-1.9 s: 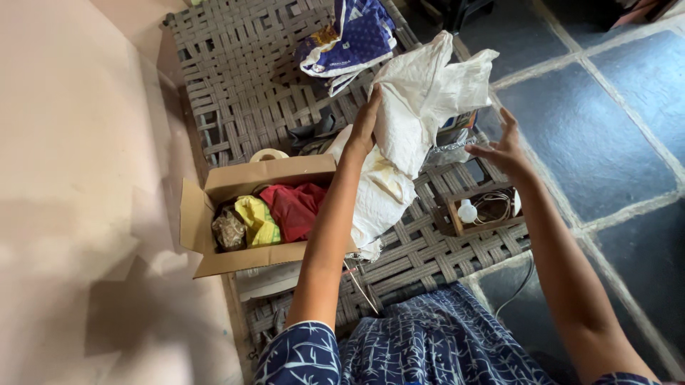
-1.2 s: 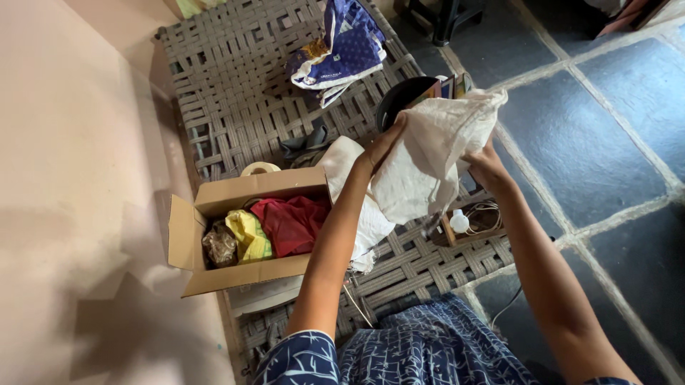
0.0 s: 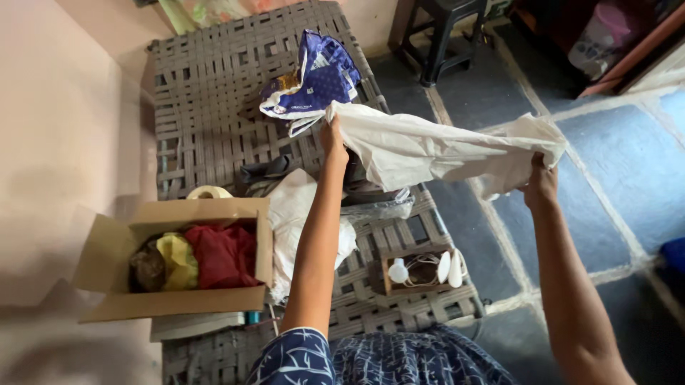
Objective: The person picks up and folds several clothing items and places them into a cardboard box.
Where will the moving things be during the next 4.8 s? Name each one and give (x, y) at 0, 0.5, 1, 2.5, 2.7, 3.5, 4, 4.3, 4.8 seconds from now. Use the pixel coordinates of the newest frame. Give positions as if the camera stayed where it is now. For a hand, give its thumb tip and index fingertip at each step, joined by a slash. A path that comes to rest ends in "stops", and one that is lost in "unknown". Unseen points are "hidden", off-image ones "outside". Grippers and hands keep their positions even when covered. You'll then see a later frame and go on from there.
white cloth: (439, 152) (449, 144) (439, 140) (423, 121) (405, 133) (410, 140) (388, 139) (404, 131) (413, 111)
left hand: (336, 110)/(336, 111) (447, 160)/(425, 132) (447, 180)/(438, 139) (379, 61)/(378, 53) (437, 68)/(432, 54) (403, 126)/(397, 108) (363, 121)/(358, 105) (306, 113)/(297, 116) (297, 105)/(279, 89)
right hand: (539, 147)/(539, 138) (472, 145)/(460, 137) (472, 155)/(487, 127) (485, 79)/(504, 20) (419, 107)/(419, 84) (440, 144)/(422, 134) (433, 126)/(430, 119) (509, 77)/(511, 81) (521, 76)/(529, 66)

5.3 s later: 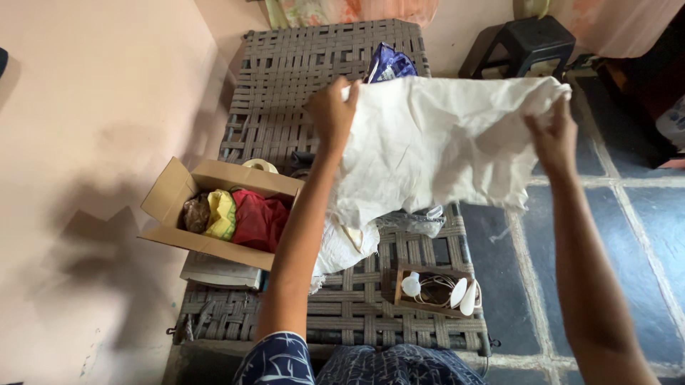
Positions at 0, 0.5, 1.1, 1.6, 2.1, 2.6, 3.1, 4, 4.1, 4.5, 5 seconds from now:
white cloth: (439, 144) (442, 141) (435, 125) (403, 145) (304, 190) (230, 196) (197, 193) (205, 207) (203, 205) (209, 210) (218, 219)
left hand: (358, 85)/(347, 95) (420, 104)/(405, 86) (401, 130)/(391, 120) (347, 146)/(351, 143) (268, 173)/(270, 179) (197, 210)/(201, 207) (190, 230)/(191, 219) (217, 235)/(226, 212) (214, 230)/(223, 210) (212, 215)/(230, 201) (223, 222)/(240, 213)
right hand: (527, 115)/(553, 93) (485, 113)/(498, 85) (522, 113)/(475, 114) (418, 146)/(415, 123) (341, 174)/(333, 161) (265, 167)/(272, 158) (218, 228)/(223, 192) (228, 220)/(223, 204) (229, 219)/(223, 201) (221, 243)/(228, 204) (244, 240)/(234, 211)

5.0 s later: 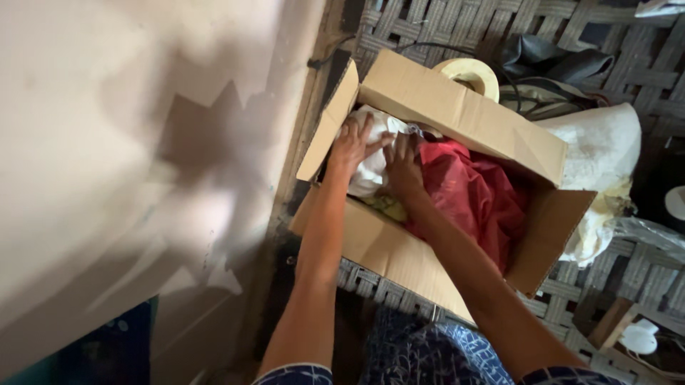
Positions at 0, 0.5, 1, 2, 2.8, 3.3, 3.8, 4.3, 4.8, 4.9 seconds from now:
small wooden box: (642, 337) (642, 337) (642, 337) (629, 336) (601, 327) (643, 329) (680, 306) (673, 292) (601, 237) (590, 233)
bundle of cables: (670, 351) (670, 351) (670, 351) (670, 351) (659, 351) outside outside outside (669, 304) (664, 300)
small round white plastic piece: (639, 337) (639, 337) (639, 337) (639, 337) (626, 333) outside outside outside (576, 313) (564, 310)
left hand: (362, 139)/(392, 134) (374, 142)/(385, 119) (630, 254)/outside (570, 312)/(565, 279) (578, 296)/(550, 288) (613, 292)/(591, 282) (640, 272)/(607, 259) (625, 249)/(581, 234) (532, 213)/(497, 199) (518, 204)/(485, 193)
right hand: (388, 174)/(388, 135) (406, 186)/(405, 149) (649, 254)/outside (676, 371)/outside outside outside outside outside outside outside

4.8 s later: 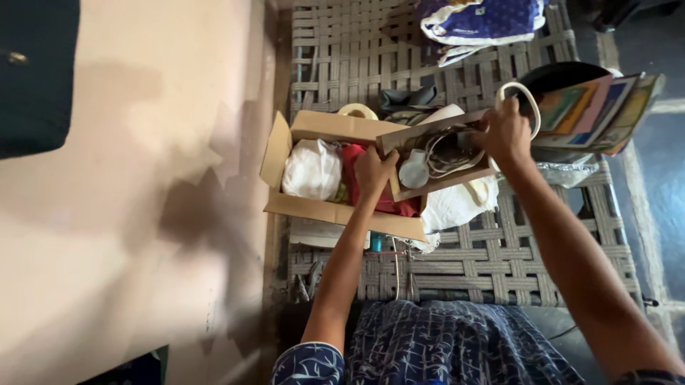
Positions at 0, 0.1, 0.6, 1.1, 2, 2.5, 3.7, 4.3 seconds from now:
small wooden box: (439, 153) (429, 152) (401, 150) (368, 159) (371, 156) (457, 130) outside outside
white gooseneck lamp: (516, 115) (508, 107) (472, 111) (450, 138) (451, 106) (523, 107) outside outside
bundle of cables: (452, 151) (444, 147) (411, 145) (374, 157) (376, 155) (459, 130) outside outside
small round white plastic piece: (413, 171) (404, 169) (382, 168) (342, 177) (339, 166) (428, 140) outside outside
left hand: (397, 152)/(381, 156) (389, 151)/(374, 156) (370, 152)/(359, 154) (332, 161)/(323, 168) (337, 146)/(325, 144) (412, 120)/(397, 122) outside/(682, 143) outside
right hand: (476, 136)/(487, 124) (473, 129)/(481, 116) (439, 135)/(433, 115) (446, 123)/(452, 99) (452, 130)/(448, 119) (462, 146)/(459, 98) outside outside

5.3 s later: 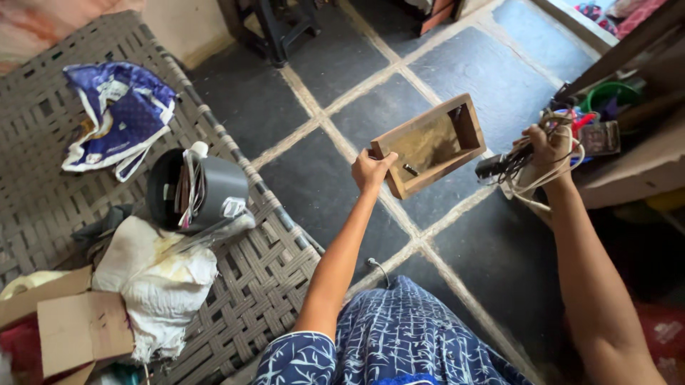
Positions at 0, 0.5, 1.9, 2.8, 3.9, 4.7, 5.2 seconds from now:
small wooden box: (430, 145) (485, 136) (643, 71) (684, 69) (627, 64) (549, 76) (511, 84)
white gooseneck lamp: (541, 176) (560, 125) (680, 143) (662, 143) outside (565, 36) outside
bundle of cables: (527, 160) (541, 151) (667, 136) (670, 128) outside (559, 71) (495, 97)
left hand: (395, 155)/(378, 153) (455, 139)/(433, 137) (644, 89)/(653, 74) (666, 90)/outside (604, 62)/(582, 68) (506, 87)/(498, 94) (468, 110)/(459, 114)
right hand: (532, 128)/(541, 123) (524, 131)/(525, 117) (673, 115)/(678, 116) (668, 103)/(674, 106) outside (598, 37)/(584, 22) outside

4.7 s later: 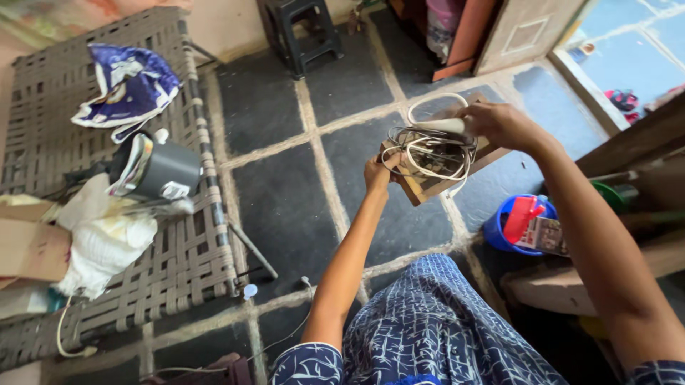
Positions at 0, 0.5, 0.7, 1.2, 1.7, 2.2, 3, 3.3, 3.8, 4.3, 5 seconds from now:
small wooden box: (444, 155) (400, 153) (394, 154) (418, 160) (487, 159) (521, 143) (510, 133) (504, 130) stops
white gooseneck lamp: (441, 123) (455, 88) (446, 83) (495, 107) (562, 115) (565, 112) (556, 103) (549, 89) (547, 88) (545, 88) (536, 105)
bundle of cables: (431, 153) (384, 160) (376, 161) (405, 164) (473, 161) (507, 148) (496, 142) stops
left hand: (400, 154)/(397, 158) (354, 165)/(350, 165) (346, 166)/(342, 167) (375, 166)/(372, 169) (447, 156)/(440, 158) (477, 143)/(471, 143) (464, 137)/(460, 134) (458, 136)/(453, 132) (465, 135)/(458, 133) stops
right hand: (471, 133)/(459, 115) (480, 69)/(469, 60) (483, 62)/(466, 65) (512, 126)/(510, 96) (566, 141)/(562, 118) (575, 141)/(570, 125) (552, 136)/(573, 89) (552, 118)/(564, 91) (533, 122)/(534, 106) (536, 122)/(530, 107) (528, 117)/(532, 101)

